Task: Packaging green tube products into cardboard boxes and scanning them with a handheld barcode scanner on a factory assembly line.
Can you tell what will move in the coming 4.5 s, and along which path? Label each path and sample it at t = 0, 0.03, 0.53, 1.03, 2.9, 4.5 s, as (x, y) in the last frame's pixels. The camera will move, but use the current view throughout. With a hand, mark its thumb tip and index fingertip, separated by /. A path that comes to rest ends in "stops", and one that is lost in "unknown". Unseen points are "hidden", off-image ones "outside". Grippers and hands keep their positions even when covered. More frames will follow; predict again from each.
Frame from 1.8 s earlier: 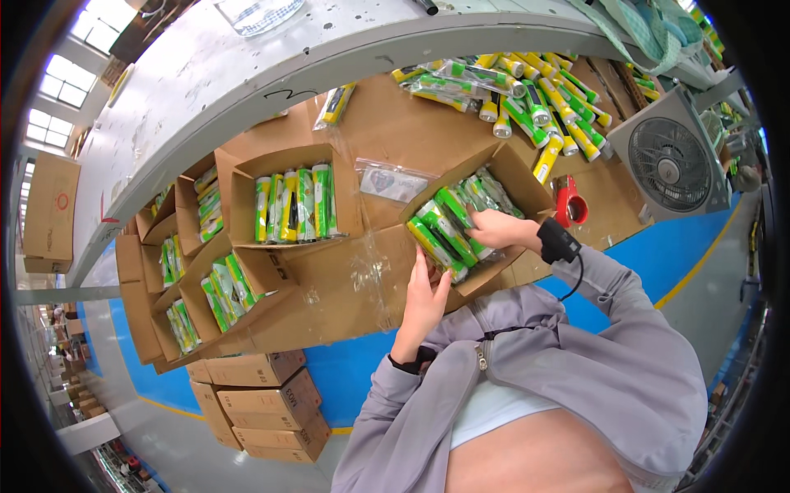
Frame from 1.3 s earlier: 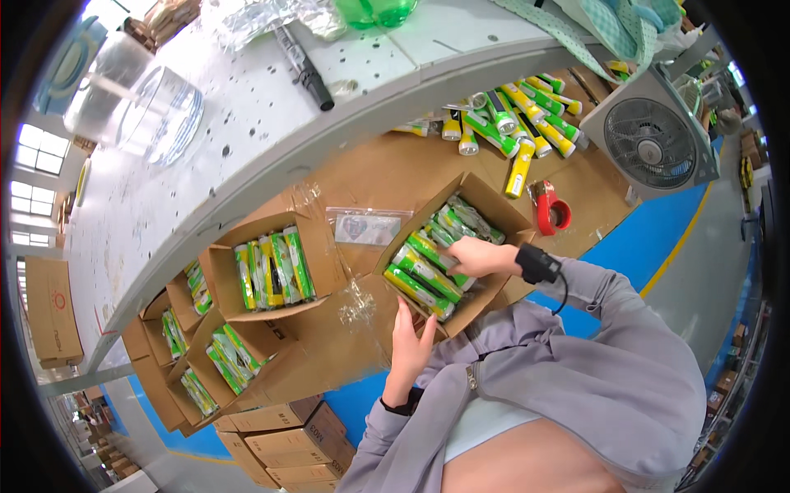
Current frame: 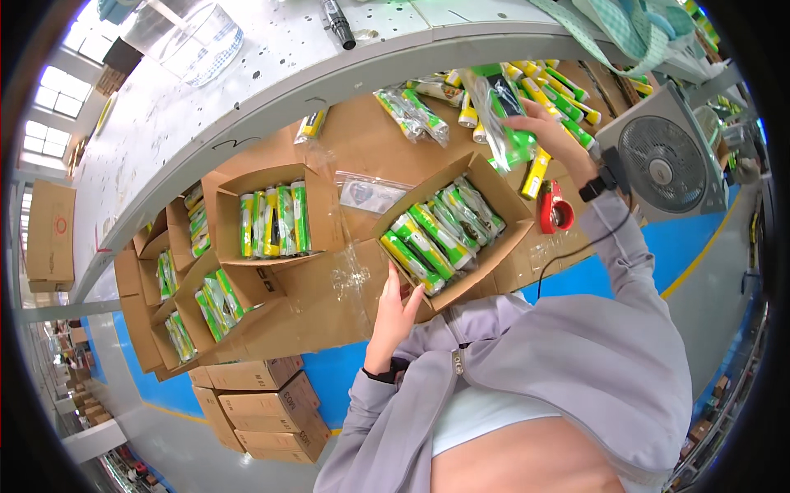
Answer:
bagged green and yellow flashlight pack: (500, 113) (504, 123) (454, 205) (450, 213) (453, 222) hidden
bagged green and yellow flashlight pack: hidden hidden (428, 135) (428, 135) (488, 151) (465, 226)
left hand: (421, 288)/(390, 260) (421, 288)/(390, 259) (421, 285)/(392, 255) (425, 289)/(396, 259) (417, 289)/(388, 265) (378, 154)/(375, 156)
right hand: (503, 119)/(498, 110) (510, 126)/(505, 114) (471, 224)/(479, 205) (458, 231)/(469, 219) (491, 171)/(487, 149) (467, 229)/(473, 227)

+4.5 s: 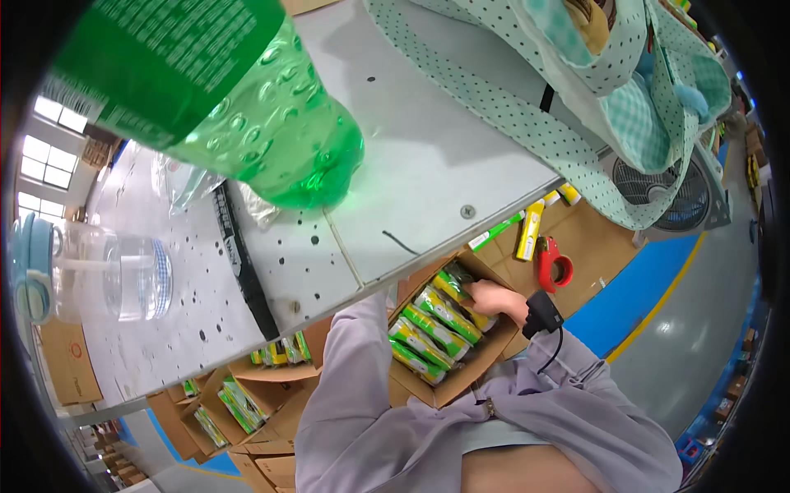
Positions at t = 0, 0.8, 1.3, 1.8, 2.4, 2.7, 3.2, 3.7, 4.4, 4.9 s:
bagged green and yellow flashlight pack: (462, 298) (469, 312) (469, 312) (456, 280) (447, 258) (449, 256) (452, 249) (458, 245) (468, 245) (404, 308)
bagged green and yellow flashlight pack: hidden (427, 322) (409, 328) (457, 281) (478, 248) (484, 253) (476, 271) (479, 226) (487, 232) (477, 236)
left hand: (364, 229)/(361, 231) (431, 357)/(421, 330) (425, 365)/(415, 349) (423, 349)/(463, 329) (476, 304)/(478, 286) (474, 312)/(478, 292) (472, 319)/(482, 294) (477, 314)/(483, 289) (474, 316)/(479, 295) (466, 359)/(466, 339)
right hand: (464, 305)/(471, 298) (439, 370)/(430, 324) (441, 390)/(441, 345) (472, 371)/(473, 328) (479, 296)/(494, 279) (482, 294)/(479, 260) (488, 331)/(479, 301) (479, 292)/(501, 276) (479, 279)/(478, 260) (473, 273)/(469, 259)

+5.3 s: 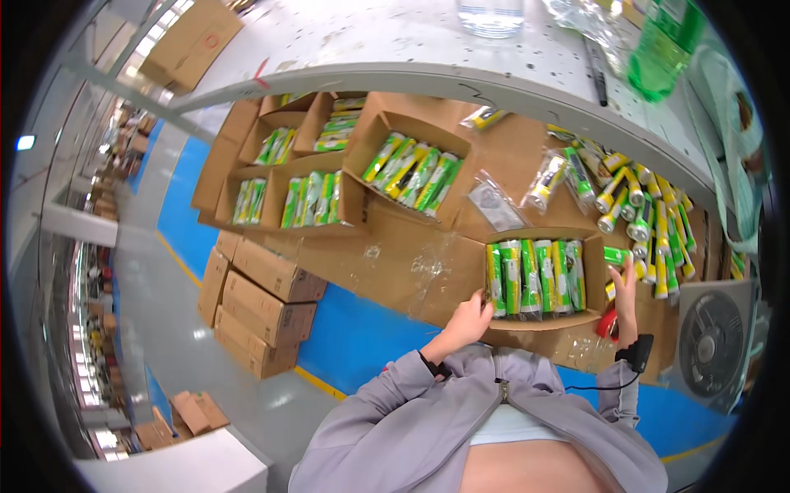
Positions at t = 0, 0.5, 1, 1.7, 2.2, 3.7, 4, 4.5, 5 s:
open cardboard box: (541, 279) (460, 286) (402, 245) (402, 247) stops
open cardboard box: (191, 46) (191, 46) (191, 46) (186, 41) (373, 178) (528, 319) (534, 317) (535, 315) (540, 325)
bagged green and yellow flashlight pack: hidden hidden hidden hidden hidden (555, 217) (561, 214) (556, 317) (503, 316)
left hand: (489, 302)/(478, 285) (393, 301)/(390, 304) (341, 241)/(339, 224) (162, 46)/(152, 60) (167, 315)/(146, 284) (476, 319)/(472, 286) (486, 322)/(475, 294) (488, 322)/(476, 287) (493, 324)/(480, 291)
right hand: (618, 274)/(622, 260) (512, 309)/(504, 295) (455, 277)/(454, 271) (455, 276)/(468, 261) outside (553, 214)/(567, 222) (557, 207)/(558, 212) (546, 290)/(538, 311) (518, 283)/(513, 290)

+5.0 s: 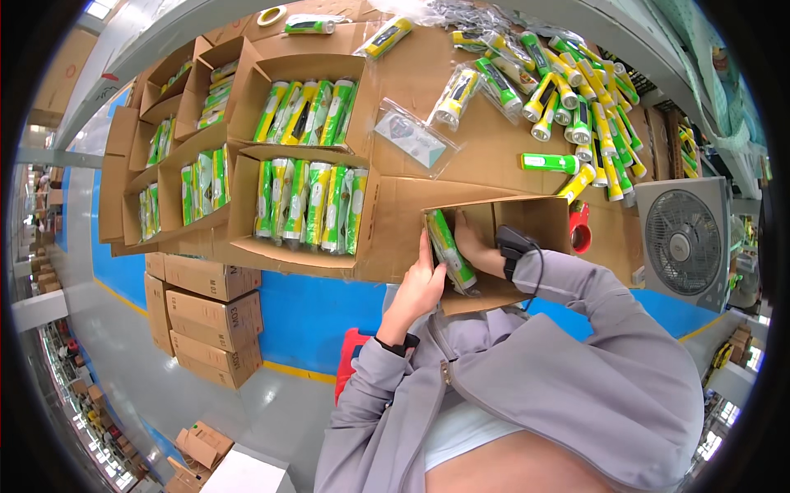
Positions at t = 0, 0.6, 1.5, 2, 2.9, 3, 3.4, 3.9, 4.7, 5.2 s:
open cardboard box: (496, 253) (499, 248) (475, 247) (488, 236) stops
bagged green and yellow flashlight pack: (451, 251) (440, 239) (421, 237) stops
bagged green and yellow flashlight pack: (457, 97) (457, 97) (456, 101) (484, 126) (469, 254) (463, 267) (454, 293) (453, 291) (482, 292) (438, 236)
left hand: (442, 265)/(417, 230) (452, 258)/(424, 232) (420, 273)/(406, 264) (442, 232)/(393, 192) (469, 249)/(445, 209) (463, 273)/(445, 231) (450, 304)/(443, 262) (446, 298)/(439, 258) (447, 323)/(443, 276) (432, 282)/(437, 267)
right hand: (458, 211)/(454, 219) (446, 264)/(442, 253) (449, 94)/(455, 101) (502, 133)/(488, 127) (480, 291)/(495, 260) (480, 303)/(495, 269) (469, 331)/(478, 297) (453, 323)/(457, 287) (475, 294)/(464, 284) (520, 226)/(550, 190)

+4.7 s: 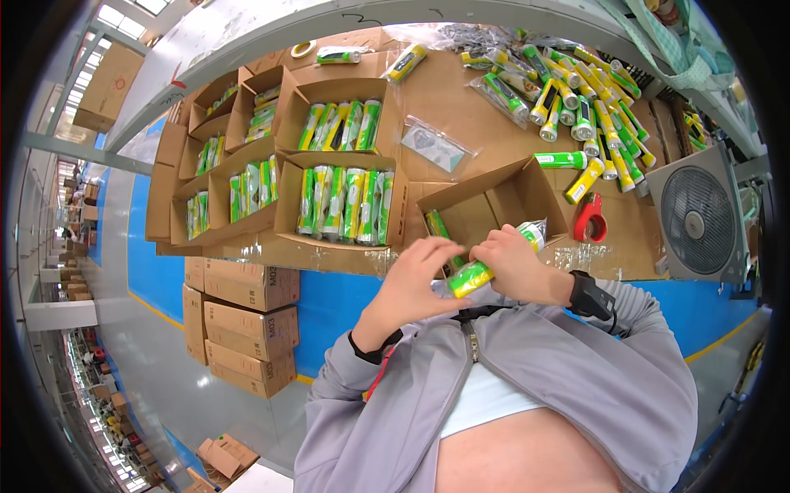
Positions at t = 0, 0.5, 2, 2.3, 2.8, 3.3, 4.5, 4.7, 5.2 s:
bagged green and yellow flashlight pack: (494, 261) (452, 215) (464, 233) (462, 224) stops
bagged green and yellow flashlight pack: hidden hidden (466, 106) (466, 103) (475, 97) (507, 225) (480, 220) stops
bagged green and yellow flashlight pack: (504, 97) (504, 97) (504, 97) (504, 97) (504, 97) (504, 97) (504, 97) (507, 104) (516, 109)
left hand: (464, 290)/(457, 245) (450, 256)/(454, 245) (454, 270)/(435, 236) (457, 271)/(438, 238) (455, 269)/(440, 244) (454, 267)/(436, 233) (450, 266)/(431, 225) (451, 267)/(432, 228) (448, 266)/(432, 233)
right hand: (492, 272)/(481, 261) (518, 197)/(538, 163) (470, 239)/(477, 234) (466, 108)/(475, 121) (479, 85)/(468, 90) (500, 207)/(499, 220) (486, 216)/(496, 218) (496, 106)/(496, 99) (512, 89)/(504, 90)

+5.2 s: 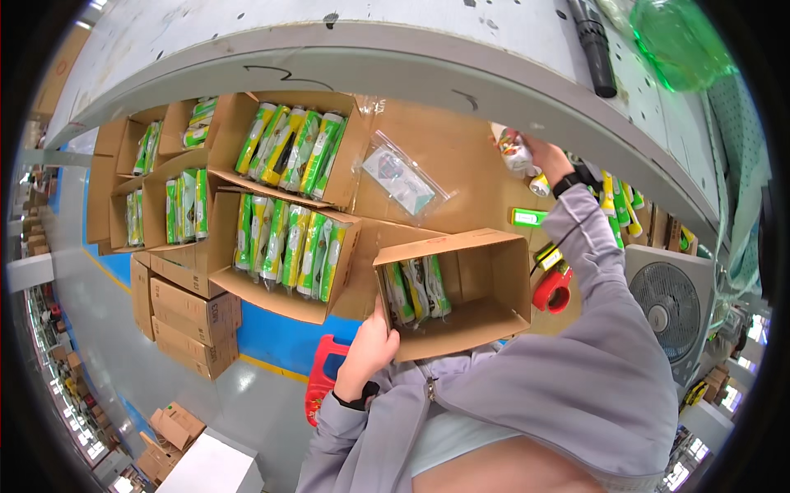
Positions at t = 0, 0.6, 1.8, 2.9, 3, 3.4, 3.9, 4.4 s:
bagged green and yellow flashlight pack: (515, 152) (483, 297) (454, 285) (454, 285) (454, 285) (454, 285) (454, 285) hidden
bagged green and yellow flashlight pack: hidden hidden (510, 141) (576, 179) (581, 209) (479, 325) (429, 364) (463, 328)
left hand: (392, 330)/(381, 288) (389, 324)/(386, 285) (386, 325)/(385, 284) (388, 322)/(382, 288) (387, 320)/(384, 288) (393, 317)/(386, 282) (419, 347)/(422, 310) (419, 323)/(416, 293)
right hand: (518, 127)/(507, 122) (487, 302)/(468, 297) (476, 282)/(480, 284) (581, 151)/(561, 144) (587, 177)/(567, 168) (490, 328)/(476, 303) (425, 361)/(413, 341) (484, 336)/(517, 299)

